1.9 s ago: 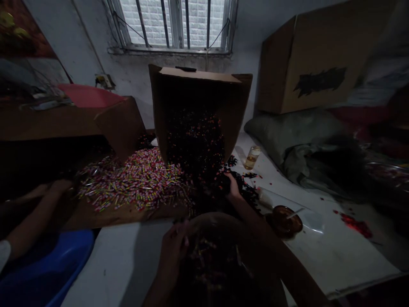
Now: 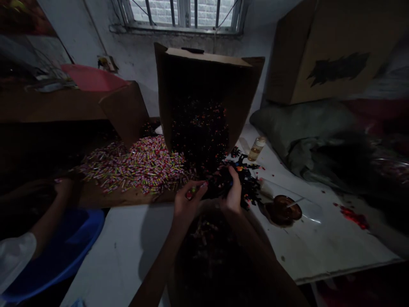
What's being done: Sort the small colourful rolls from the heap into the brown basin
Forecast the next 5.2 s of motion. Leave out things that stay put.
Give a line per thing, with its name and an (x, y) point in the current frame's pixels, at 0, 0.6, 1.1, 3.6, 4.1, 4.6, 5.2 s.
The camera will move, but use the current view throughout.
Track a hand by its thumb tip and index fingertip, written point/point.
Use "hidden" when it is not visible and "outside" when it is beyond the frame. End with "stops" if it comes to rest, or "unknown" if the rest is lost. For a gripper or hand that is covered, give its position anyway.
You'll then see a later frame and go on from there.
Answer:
bunch of small black plastic pieces: (222, 184) (220, 188) (227, 189) hidden hidden (231, 205) (224, 216)
handful of small colourful rolls: (192, 193) (199, 197) (176, 192) (195, 192) (193, 191) (195, 205) (199, 199)
left hand: (206, 186)/(206, 185) (211, 194)/(206, 194) (186, 181)/(185, 187) (193, 182)/(195, 194) (188, 174)/(189, 197) (204, 203)/(204, 205) (213, 203)/(210, 202)
right hand: (229, 167)/(224, 167) (228, 172)/(230, 176) (238, 172)/(231, 174) unknown

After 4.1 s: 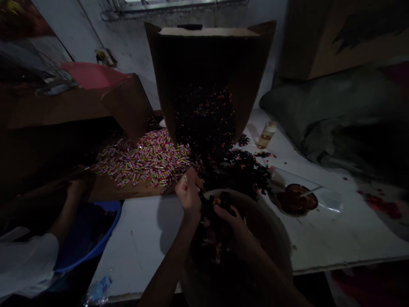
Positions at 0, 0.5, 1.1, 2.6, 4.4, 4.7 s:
bunch of small black plastic pieces: hidden (238, 196) (229, 208) (220, 214) hidden hidden
handful of small colourful rolls: (196, 183) (200, 196) (203, 191) (204, 199) hidden hidden
left hand: (190, 167)/(193, 189) (210, 195)/(210, 196) (217, 196)/(214, 194) (198, 176)/(207, 200) (183, 171)/(180, 165) (181, 171)/(181, 166)

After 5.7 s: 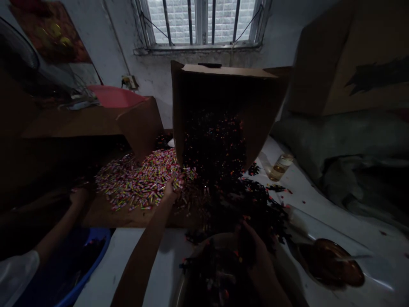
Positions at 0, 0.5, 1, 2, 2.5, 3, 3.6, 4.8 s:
bunch of small black plastic pieces: (244, 243) (243, 245) (237, 230) (252, 240) (243, 250) (243, 249) (243, 249) (239, 249)
handful of small colourful rolls: hidden hidden hidden (207, 240) (220, 263) (222, 275) (209, 256) (207, 259)
right hand: (241, 227)/(242, 223) (240, 240)/(242, 227) (227, 221)/(228, 222) (244, 220)/(240, 227) (247, 223)/(231, 224) unknown

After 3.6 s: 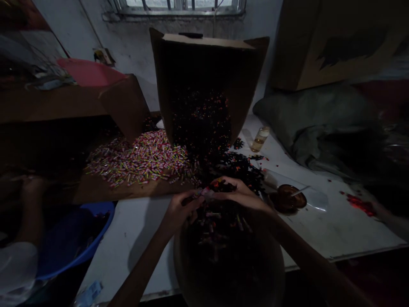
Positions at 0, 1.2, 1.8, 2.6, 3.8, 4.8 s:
bunch of small black plastic pieces: (222, 188) (221, 191) (221, 197) (222, 203) (223, 205) (227, 209)
handful of small colourful rolls: (199, 196) (198, 200) (200, 202) (192, 201) (196, 210) (194, 206)
left hand: (206, 197)/(205, 198) (195, 200)/(204, 196) (195, 202)/(205, 198) (198, 199)/(200, 194) (202, 207)/(202, 209) (208, 196)/(209, 195)
right hand: (212, 194)/(212, 187) (211, 194)/(214, 189) (209, 201)/(211, 193) (212, 206)/(213, 202) (218, 207)/(217, 202) (211, 210)/(216, 210)

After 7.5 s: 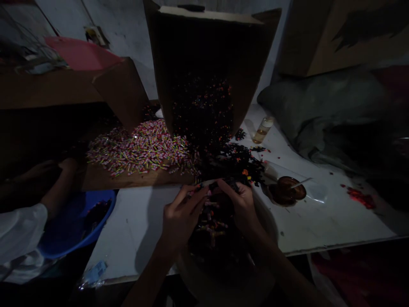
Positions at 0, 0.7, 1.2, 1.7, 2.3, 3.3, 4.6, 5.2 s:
bunch of small black plastic pieces: (225, 194) (228, 196) (229, 195) (230, 193) (248, 190) (251, 190) hidden hidden
handful of small colourful rolls: (199, 197) (200, 195) (191, 204) (203, 210) (214, 215) (218, 215) (204, 208) (203, 205)
left hand: (204, 197)/(208, 188) (206, 191)/(206, 186) (199, 184)/(199, 190) (211, 190)/(208, 194) (231, 207)/(229, 208) (238, 214)/(233, 214) (199, 198)/(196, 193) (202, 197)/(202, 190)
right hand: (218, 180)/(218, 191) (227, 185)/(223, 190) unknown

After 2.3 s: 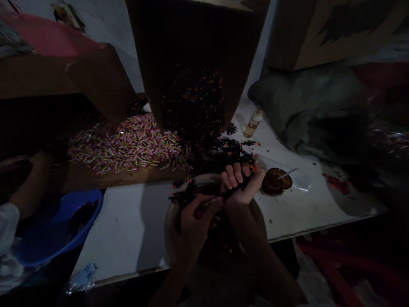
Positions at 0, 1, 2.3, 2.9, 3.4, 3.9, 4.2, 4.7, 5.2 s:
handful of small colourful rolls: (204, 208) (210, 208) (197, 203) (195, 199) (194, 198) (189, 187) (189, 177) (174, 156) (173, 160)
bunch of small black plastic pieces: hidden hidden hidden (211, 154) (214, 157) (217, 155) (216, 156) (221, 159) hidden
left hand: (221, 199)/(220, 201) (229, 206)/(224, 206) (191, 193)/(188, 189) (194, 191)/(194, 185) (192, 180)/(200, 188) (194, 170)/(198, 178) (195, 159)/(200, 163) (186, 146)/(185, 151) (184, 152)/(186, 158)

